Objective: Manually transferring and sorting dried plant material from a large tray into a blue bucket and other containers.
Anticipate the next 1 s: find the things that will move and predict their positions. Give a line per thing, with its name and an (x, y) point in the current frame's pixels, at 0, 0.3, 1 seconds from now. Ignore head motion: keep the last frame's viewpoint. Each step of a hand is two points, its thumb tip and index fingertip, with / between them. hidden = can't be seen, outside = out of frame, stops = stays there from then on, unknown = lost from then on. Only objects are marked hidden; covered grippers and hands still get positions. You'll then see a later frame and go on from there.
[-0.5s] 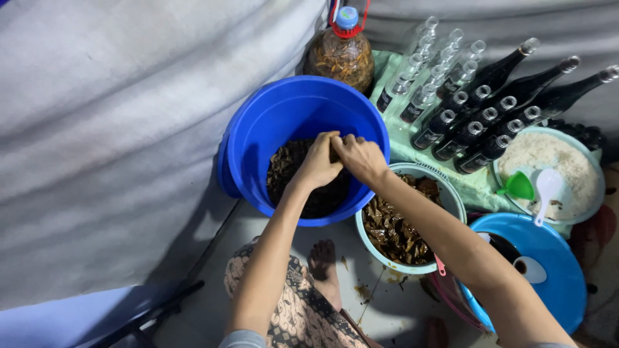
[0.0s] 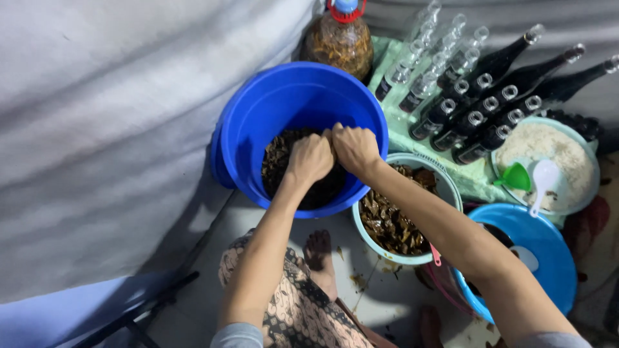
clump of dark brown leaves: (332, 145) (331, 140) (320, 115)
left hand: (324, 144)/(322, 150) (325, 139)/(323, 132) (325, 108)/(323, 106)
right hand: (345, 139)/(343, 137) (345, 138)/(347, 131) (325, 117)/(328, 93)

